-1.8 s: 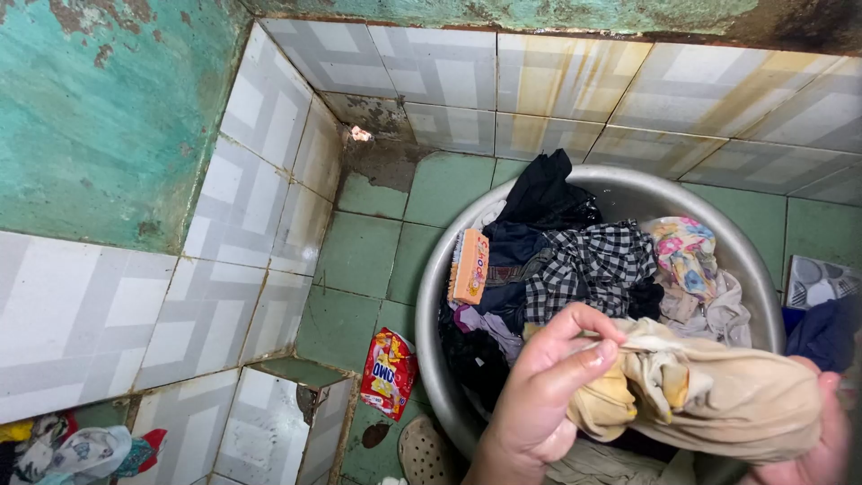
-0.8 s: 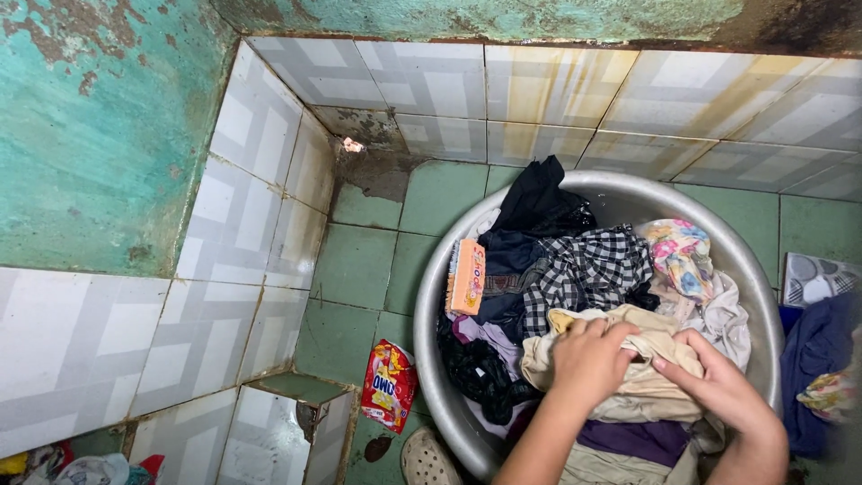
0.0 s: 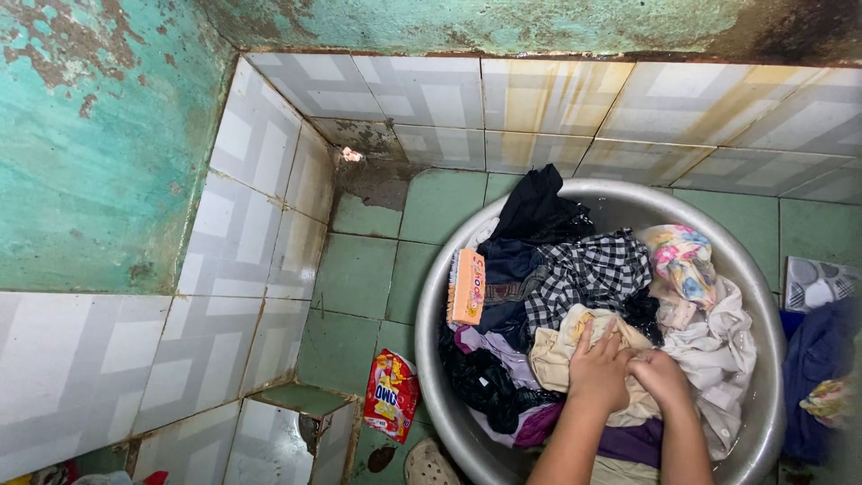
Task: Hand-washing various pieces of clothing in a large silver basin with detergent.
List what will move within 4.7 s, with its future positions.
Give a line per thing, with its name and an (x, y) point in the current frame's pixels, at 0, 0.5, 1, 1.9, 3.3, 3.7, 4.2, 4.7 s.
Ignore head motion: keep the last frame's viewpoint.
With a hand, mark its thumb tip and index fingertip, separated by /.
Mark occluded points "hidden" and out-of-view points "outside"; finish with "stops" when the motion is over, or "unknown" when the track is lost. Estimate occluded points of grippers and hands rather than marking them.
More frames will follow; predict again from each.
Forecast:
beige garment: (586, 357) (595, 362) (642, 366) (580, 340) (585, 326) (609, 347) stops
orange scrub brush: (467, 286) (467, 286) (467, 286) (463, 287) (643, 315) (558, 297) (547, 298) (535, 301)
left hand: (623, 376)/(629, 348) (629, 365)/(639, 336) (686, 370)/(645, 357) (487, 316)/(471, 273) (663, 353)/(665, 317) (583, 321)/(573, 283) (572, 321)/(571, 287) (561, 320)/(553, 289)
right hand: (628, 366)/(626, 368) (635, 360)/(632, 356) (709, 369)/(710, 368) (633, 332)/(623, 327) (697, 317)/(676, 312) (706, 328)/(683, 319) stops

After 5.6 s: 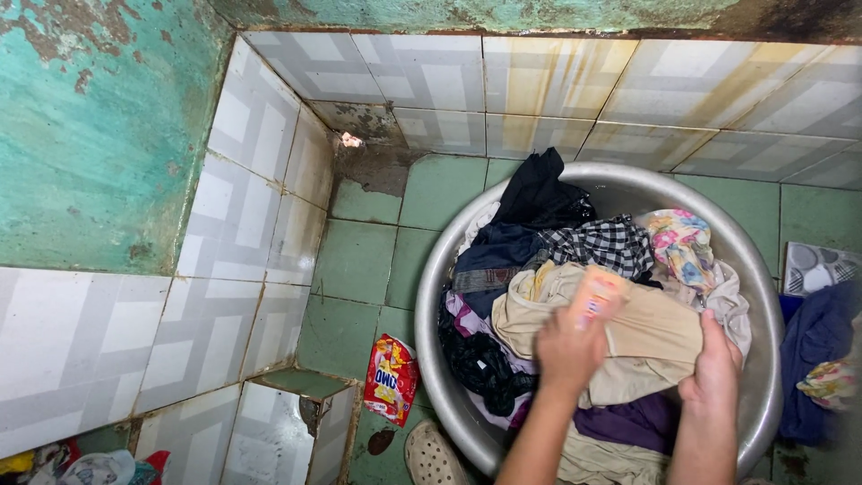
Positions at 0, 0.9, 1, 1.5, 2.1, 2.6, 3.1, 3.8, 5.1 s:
beige garment: (613, 331) (584, 316) (608, 328) (614, 331) (612, 327) (609, 324) (617, 328) (613, 325) (570, 310)
orange scrub brush: (593, 303) (628, 316) (558, 291) (588, 302) (559, 293) (543, 285) (555, 291) (537, 291) (626, 321)
left hand: (599, 328)/(610, 296) (643, 348)/(652, 313) (578, 317)/(585, 287) (596, 331)/(604, 300) (579, 318)/(577, 284) (557, 308)/(562, 278) (567, 315)/(572, 286) (556, 311)/(552, 280) (642, 348)/(644, 314)
right hand: (709, 312)/(690, 309) (695, 310)/(676, 308) (709, 313)/(688, 311) (705, 313)/(686, 310) (710, 310)/(691, 306) (708, 307)/(688, 302) (725, 309)/(707, 304) (719, 307)/(702, 298) (673, 309)/(659, 312)

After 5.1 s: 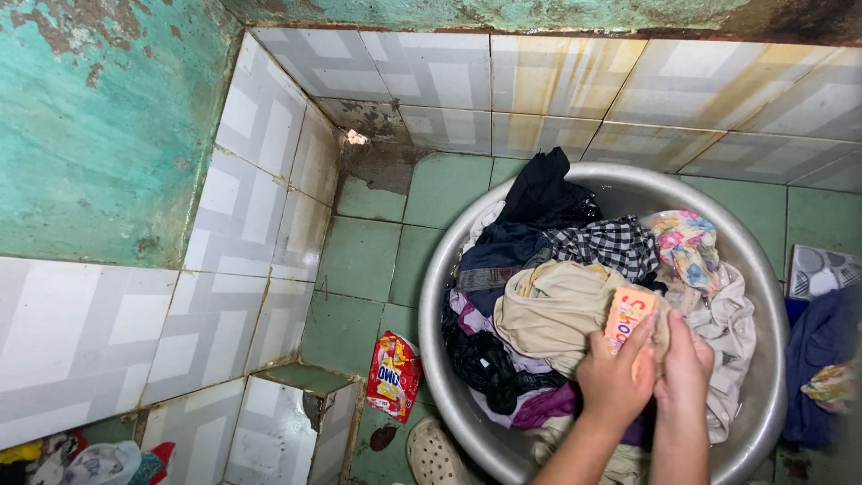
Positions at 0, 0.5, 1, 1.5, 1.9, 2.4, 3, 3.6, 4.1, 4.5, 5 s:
beige garment: (572, 314) (569, 314) (569, 315) (568, 314) (612, 333) (610, 331) (622, 342) (660, 390) (626, 366) (617, 372) (649, 342)
orange scrub brush: (629, 325) (632, 322) (620, 326) (634, 319) (539, 297) (513, 292) (442, 282) (459, 286) stops
left hand: (645, 352)/(647, 318) (648, 356)/(656, 325) (640, 348)/(640, 316) (637, 341)/(633, 314) (576, 321)/(563, 292) (553, 312)/(536, 285) (479, 292)/(454, 268) (541, 316)/(559, 296) (581, 343)/(620, 320) (565, 333)/(609, 309) (665, 390)/(639, 306)
right hand: (677, 313)/(662, 315) (675, 313)/(660, 314) (654, 321)/(652, 315) (669, 318)/(655, 316) (694, 321)/(684, 316) (700, 320)/(691, 314) (734, 340)/(718, 334) unknown

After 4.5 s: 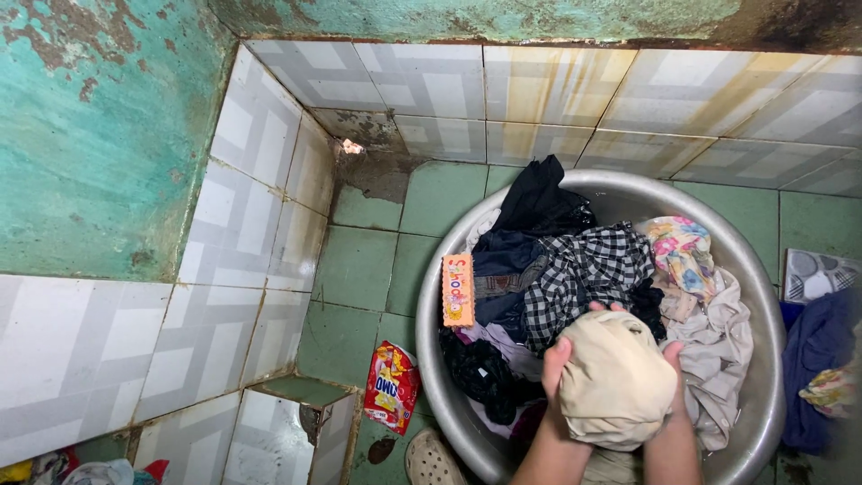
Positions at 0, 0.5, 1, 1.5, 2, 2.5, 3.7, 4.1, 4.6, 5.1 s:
beige garment: (614, 377) (645, 345) (653, 373) (605, 350) (660, 350) (636, 361) outside (849, 354) (827, 364) (827, 364)
left hand: (561, 338)/(605, 314) (662, 395)/(634, 311) (659, 363)/(643, 365) (577, 320)/(581, 330) (657, 361)/(643, 292) (602, 345)/(608, 350) (755, 336)/(767, 326) (724, 341)/(728, 333) (632, 299)/(629, 284) (583, 355)/(576, 302)
right hand: (675, 340)/(614, 313) (721, 390)/(654, 310) (696, 360)/(661, 343) (804, 388)/(728, 300) (686, 378)/(693, 316) (671, 349)/(660, 342) outside (857, 330)/(822, 327) (641, 330)/(666, 291) (607, 326)/(629, 299)

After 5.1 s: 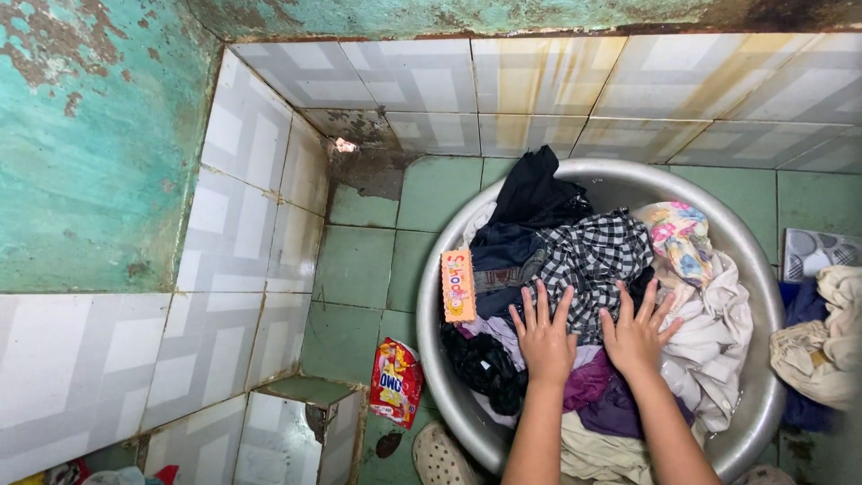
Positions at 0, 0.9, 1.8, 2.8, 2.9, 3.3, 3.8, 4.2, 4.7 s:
small black garment: (642, 290) (687, 286) (670, 271) (638, 341) (638, 335) (647, 356) (652, 337) (709, 346) (624, 327)
left hand: (576, 340)/(568, 287) (587, 351)/(587, 350) (596, 379)/(584, 376) (632, 388)/(624, 362) (629, 373)/(615, 351) (629, 367)/(628, 349) (613, 314)/(611, 293) (698, 351)/(681, 372) (643, 326)/(633, 367)
right hand: (600, 310)/(621, 282) (716, 304)/(714, 293) (654, 302)/(675, 280) (633, 361)/(636, 360) (624, 350)/(628, 351) (663, 333)/(653, 345) (733, 302)/(713, 341) (717, 306)/(698, 339) (660, 326)/(645, 347)

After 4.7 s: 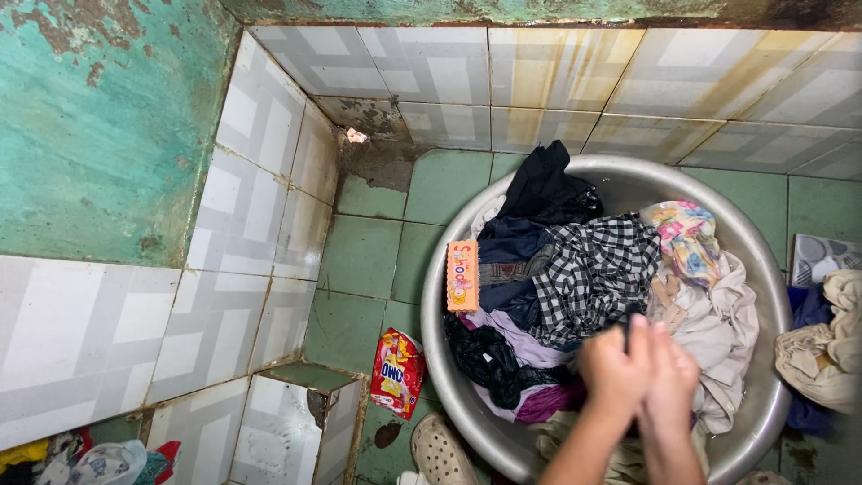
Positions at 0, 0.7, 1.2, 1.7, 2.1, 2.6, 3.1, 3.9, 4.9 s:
small black garment: (633, 327) (688, 351) (627, 314) (597, 310) (590, 322) (634, 351) (620, 318) (635, 335) (573, 350)
left hand: (653, 326)/(641, 367) (691, 363)/(676, 389) (646, 314)/(645, 347) (620, 313)/(620, 341) (600, 325)/(602, 348) (642, 346)/(638, 371) (627, 322)/(628, 338) (669, 334)/(645, 327) (537, 300)/(546, 324)
right hand: (669, 327)/(654, 348) (717, 311)/(695, 327) (675, 327)/(656, 348) (643, 332)/(631, 357) (612, 337)/(612, 368) (651, 333)/(638, 357) (636, 319)/(627, 327) (643, 326)/(619, 324) (585, 356)/(589, 365)

